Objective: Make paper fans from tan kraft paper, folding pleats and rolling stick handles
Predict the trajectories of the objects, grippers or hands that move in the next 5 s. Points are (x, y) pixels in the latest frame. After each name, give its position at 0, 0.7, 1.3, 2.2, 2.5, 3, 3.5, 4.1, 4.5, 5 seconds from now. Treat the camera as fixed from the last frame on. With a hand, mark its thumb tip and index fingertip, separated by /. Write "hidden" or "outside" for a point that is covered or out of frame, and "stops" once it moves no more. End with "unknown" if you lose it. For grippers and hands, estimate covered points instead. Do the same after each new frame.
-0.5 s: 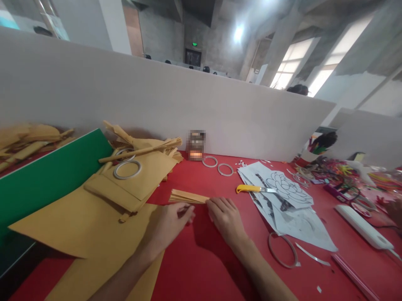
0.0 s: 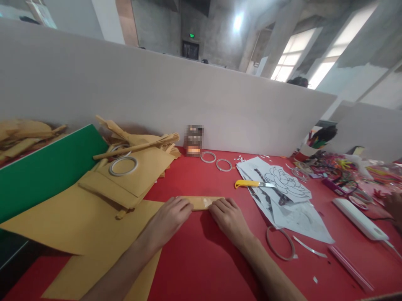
left hand: (190, 210)/(193, 212) (192, 200)/(188, 205) (188, 201)/(177, 206) (202, 210)/(207, 192) (207, 215)/(208, 191) (203, 213)/(207, 194) (201, 209)/(211, 201) (204, 204)/(211, 203) (201, 201)/(199, 206) (200, 201)/(196, 206)
right hand: (213, 209)/(212, 214) (213, 199)/(215, 204) (214, 200)/(218, 204) (213, 208)/(196, 204) (214, 208)/(197, 203) (223, 198)/(219, 203) stops

